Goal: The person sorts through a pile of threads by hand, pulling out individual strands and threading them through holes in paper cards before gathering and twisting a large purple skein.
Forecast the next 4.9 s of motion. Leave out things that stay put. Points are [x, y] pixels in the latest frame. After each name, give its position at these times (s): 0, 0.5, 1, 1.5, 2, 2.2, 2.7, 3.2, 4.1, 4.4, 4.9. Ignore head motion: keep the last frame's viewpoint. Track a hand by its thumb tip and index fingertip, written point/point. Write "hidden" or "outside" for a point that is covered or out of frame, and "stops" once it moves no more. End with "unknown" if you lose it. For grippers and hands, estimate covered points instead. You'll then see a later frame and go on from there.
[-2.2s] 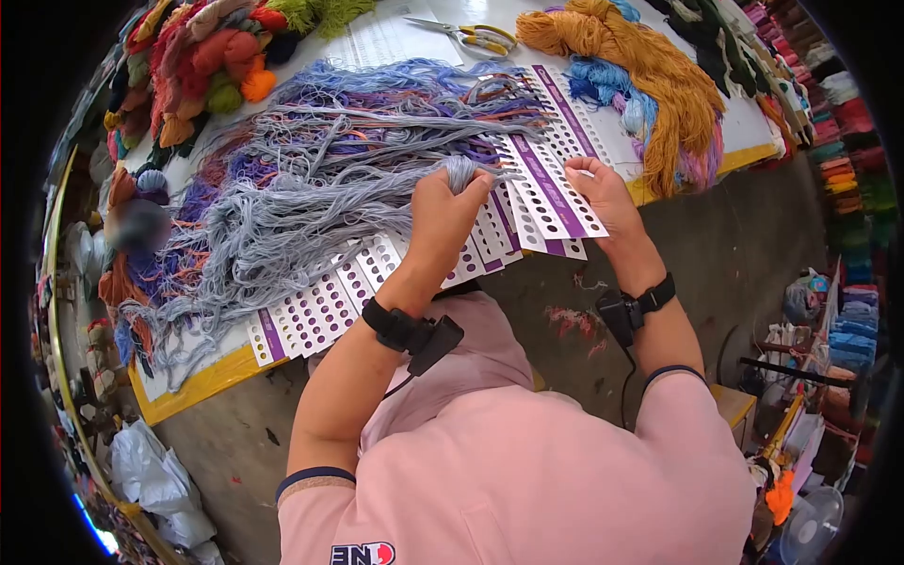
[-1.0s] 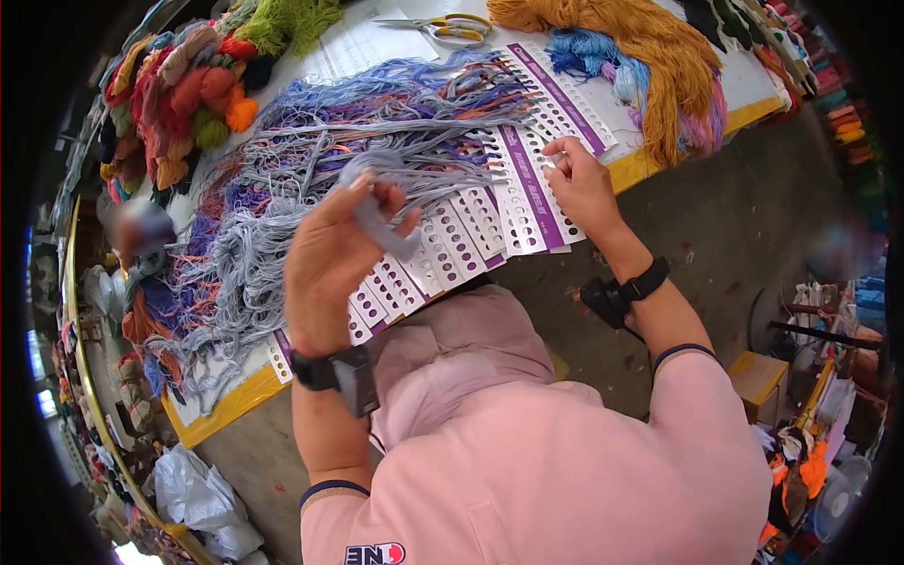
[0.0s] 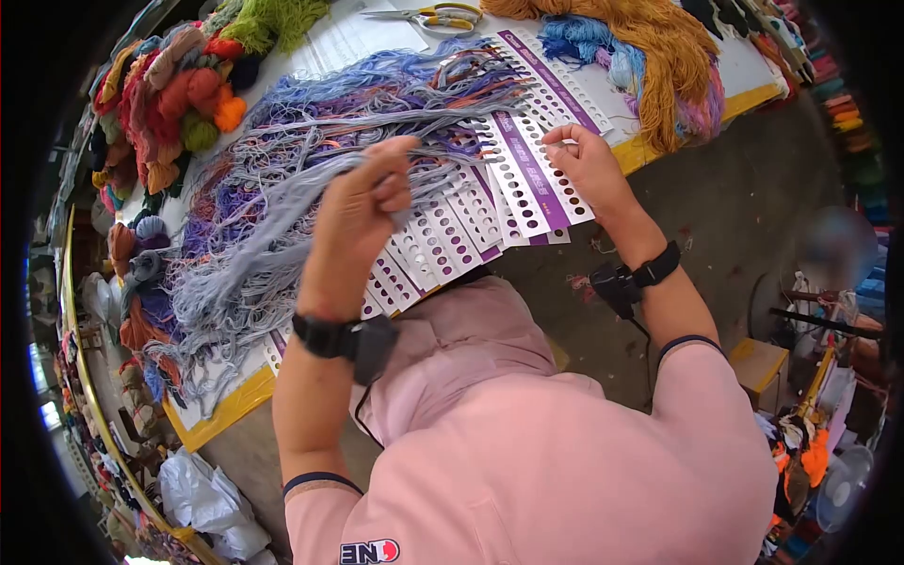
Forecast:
grey-blue thread bundle: [275, 240] [309, 220] [305, 225] [289, 229] [291, 223] [288, 222] [275, 213] [279, 218] [303, 222] stops
white and purple punched thread card: [533, 172] [532, 174] [540, 164] [547, 158] [543, 160] [541, 162] [542, 161] [546, 160] [535, 165] [530, 168] [527, 168]
left hand: [395, 151]/[406, 146] [482, 162]/[477, 168] [486, 148]/[487, 148] [490, 145]/[492, 138] [465, 129]/[465, 128] [453, 129]/[453, 130] [435, 96]/[440, 87] [455, 108]/[463, 94] [475, 166]/[482, 164] stops

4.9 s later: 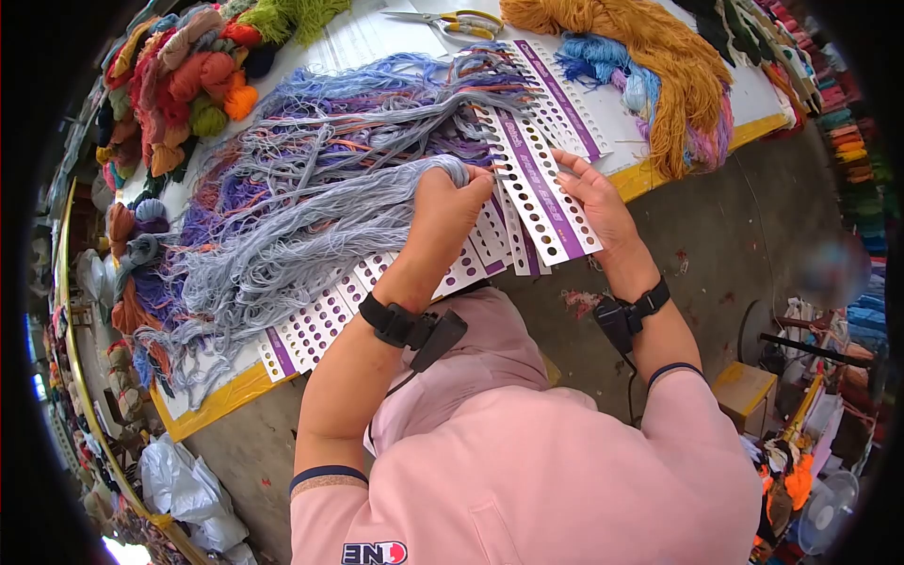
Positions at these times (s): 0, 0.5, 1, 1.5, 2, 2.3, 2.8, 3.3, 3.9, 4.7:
grey-blue thread bundle: [314, 226] [300, 236] [286, 249] [176, 283] [190, 332] [196, 377] [208, 361] stops
white and purple punched thread card: [538, 185] [532, 188] [530, 190] [528, 191] [529, 184] [530, 182] [526, 191] [529, 188] [524, 190] [505, 149]
grey-blue thread strand: hidden hidden hidden hidden hidden hidden hidden [480, 175] [374, 166] [443, 187]
left hand: [492, 180]/[492, 183] [446, 179]/[440, 190] [413, 157]/[453, 165] unknown
right hand: [559, 176]/[547, 155] [553, 173]/[542, 159] [551, 175]/[540, 160] [552, 176]/[543, 160] [554, 173]/[541, 160] [554, 169]/[543, 157] [549, 168]/[540, 164] [548, 174]/[539, 174] [545, 172]/[539, 174] [456, 221]/[456, 204]

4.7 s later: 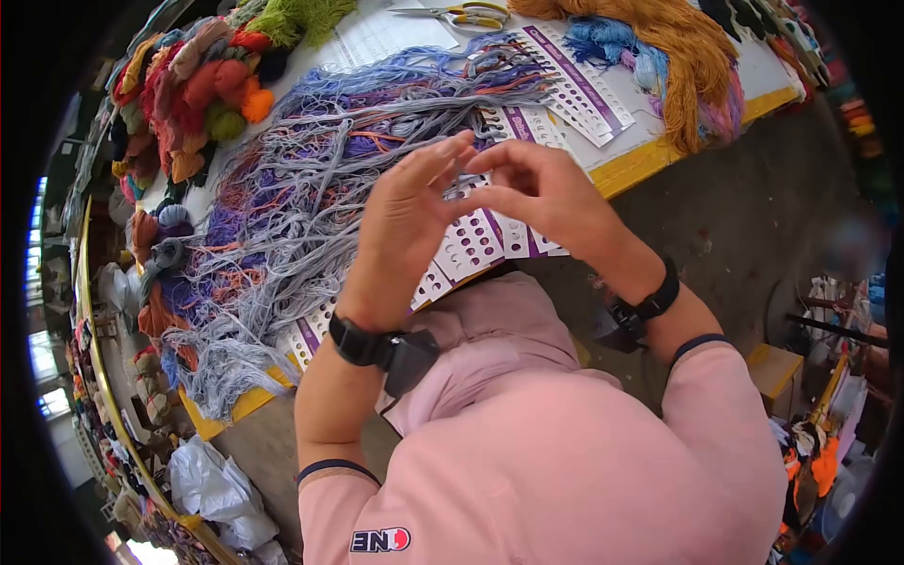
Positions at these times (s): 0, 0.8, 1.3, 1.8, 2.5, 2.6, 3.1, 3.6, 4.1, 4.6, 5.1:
white and purple punched thread card: [523, 127] [523, 127] [554, 211] [563, 214] [552, 183] [566, 213] [564, 212] [563, 210] [563, 213] [568, 213] [566, 205]
grey-blue thread strand: [466, 167] [599, 134] [506, 171] [507, 169] [515, 167] [516, 171] [507, 165] [493, 171] stops
left hand: [431, 150]/[453, 140] [363, 164]/[362, 171] [501, 180]/[497, 190] [502, 175]/[510, 171] [502, 178]/[504, 182] [503, 177]/[507, 182] [503, 176]/[511, 177] [481, 173]/[482, 177] [492, 169]/[484, 177] [459, 159]/[470, 161] [460, 158]/[469, 161]
right hand: [481, 198]/[480, 182] [834, 149]/[831, 147] [516, 169]/[519, 171] [523, 172]/[526, 170] [548, 167]/[554, 165] [533, 171]/[536, 170] [514, 162]/[518, 162] [521, 165]/[524, 170] [518, 167]/[521, 172] [523, 182]/[527, 178] [529, 186]/[534, 188]

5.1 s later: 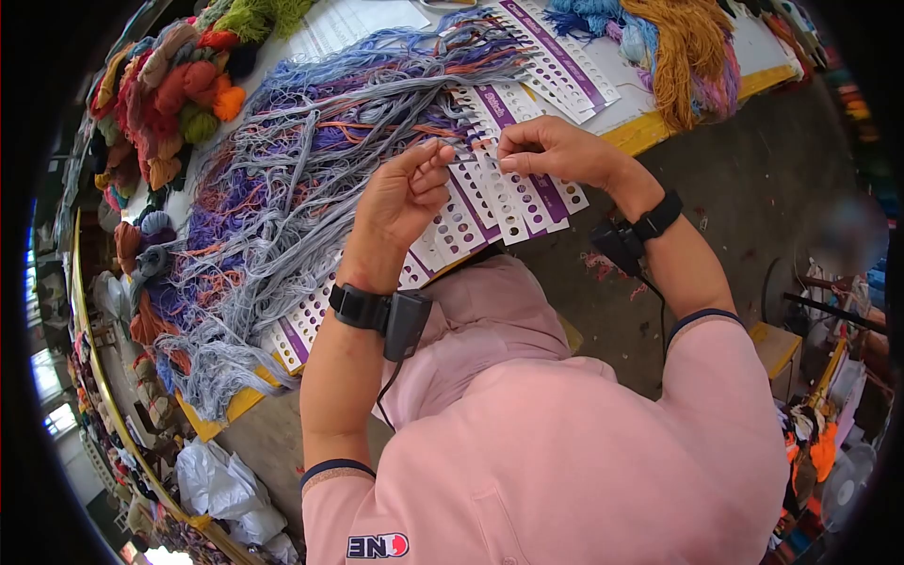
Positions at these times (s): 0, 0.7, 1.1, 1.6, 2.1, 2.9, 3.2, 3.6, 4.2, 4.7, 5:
white and purple punched thread card: [544, 189] [547, 192] [546, 194] [525, 156] [521, 157] [528, 153] [528, 152] [543, 140] stops
grey-blue thread strand: [473, 153] [494, 159] [348, 211] hidden hidden hidden hidden hidden hidden hidden hidden
left hand: [429, 143]/[439, 145] [491, 171]/[491, 176] [168, 228]/[171, 226] [491, 168]/[484, 165] [465, 163]/[462, 148] [483, 155]/[481, 145] [495, 148]/[496, 152] [493, 122]/[483, 139] [480, 139]/[478, 134] [481, 125]/[484, 128] [484, 118]/[490, 119]
right hand: [505, 168]/[511, 170] [508, 160]/[508, 166] [497, 161]/[503, 168] [526, 151]/[566, 131] [515, 155]/[529, 136] [539, 139]/[561, 126] [536, 133]/[561, 118] [542, 123]/[565, 119] [549, 116]/[537, 121] stops

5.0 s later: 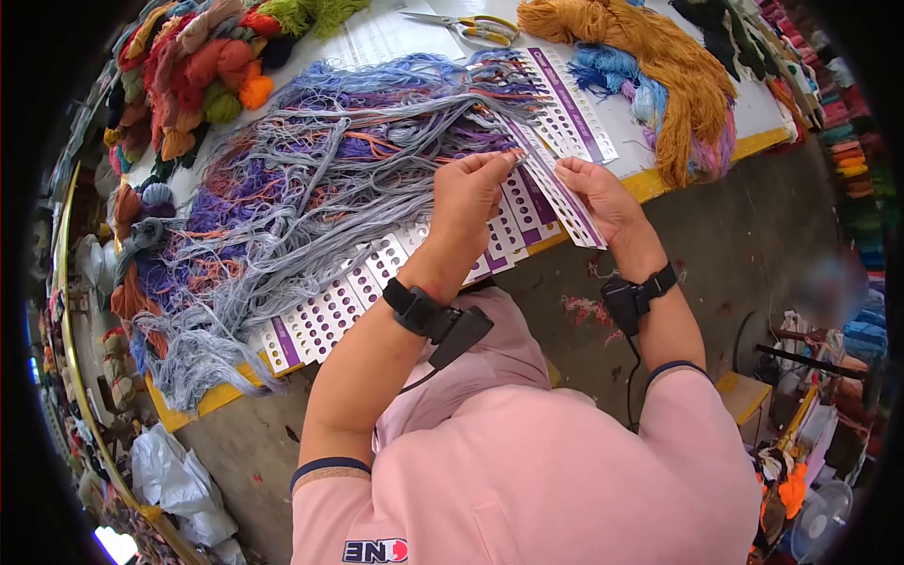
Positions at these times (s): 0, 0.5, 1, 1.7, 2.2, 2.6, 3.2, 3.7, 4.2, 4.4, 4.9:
white and purple punched thread card: [554, 184] [557, 181] [566, 179] [574, 179] [585, 167] [581, 167] [585, 184] stops
stack of punched thread cards: [569, 103] [569, 103] [569, 103] [569, 103] [569, 103] [569, 103] [569, 82] [574, 101] [595, 123] [590, 135] [599, 133]
salmon pink thread strand: [487, 155] [446, 149] [381, 191] [318, 239] [338, 243] [342, 241] [369, 246] [371, 246] [359, 244] stops
left hand: [512, 158]/[516, 159] [336, 161]/[358, 156] [73, 255]/[74, 268] [488, 214]/[479, 223] [494, 209]/[492, 204] [517, 215]/[515, 210] [560, 286]/[555, 223] [552, 263]/[545, 218] [553, 256]/[543, 212] [552, 257]/[543, 208] [553, 249]/[548, 213]
right hand: [559, 167]/[548, 168] [555, 168]/[547, 166] [551, 170]/[548, 166] [565, 152]/[572, 161] [563, 133]/[569, 144] [563, 140]/[568, 145] [565, 138]/[588, 95] [570, 140]/[612, 106] [599, 137]/[607, 131] [607, 152]/[623, 143] [534, 156]/[516, 135]

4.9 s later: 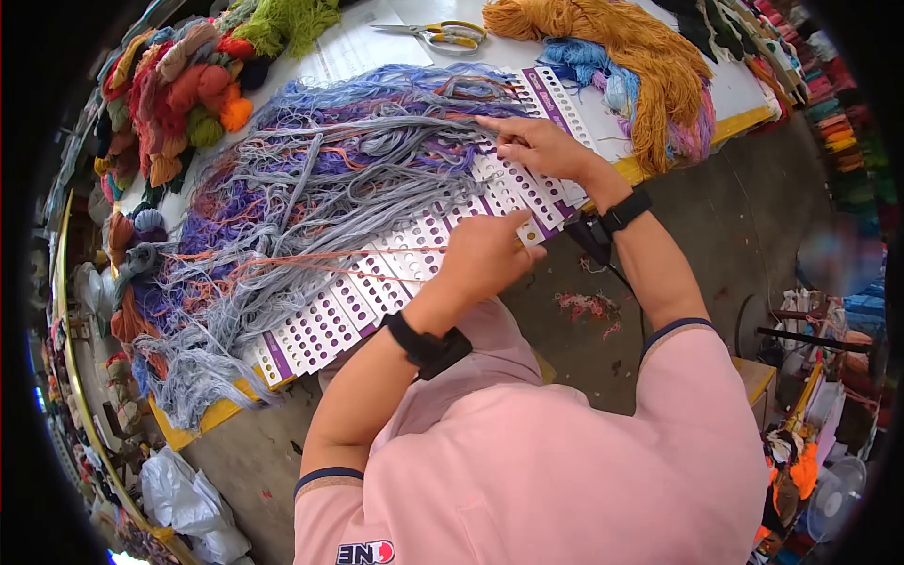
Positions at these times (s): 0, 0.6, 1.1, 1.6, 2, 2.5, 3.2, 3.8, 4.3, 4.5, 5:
salmon pink thread strand: [339, 253] [323, 253] [316, 254] [313, 252] [319, 248] [311, 248] [322, 245] [322, 243] [267, 263] stops
left hand: [529, 246]/[521, 211] [482, 186]/[472, 182] [476, 187]/[468, 184] [463, 168]/[475, 172] [480, 173]/[489, 175] [484, 174]/[490, 176] [483, 157]/[487, 159] [492, 156]/[500, 162] [345, 205]/[347, 211] [140, 301]/[140, 294] [229, 227]/[260, 198]
right hand: [504, 155]/[485, 136] [537, 134]/[527, 145] [859, 173]/[857, 170] [510, 167]/[511, 167] [511, 169]/[514, 167] [511, 165]/[512, 160] [505, 173]/[509, 174] [510, 165]/[512, 172] [507, 176]/[507, 173] [509, 178]/[511, 175] [430, 203]/[436, 196]

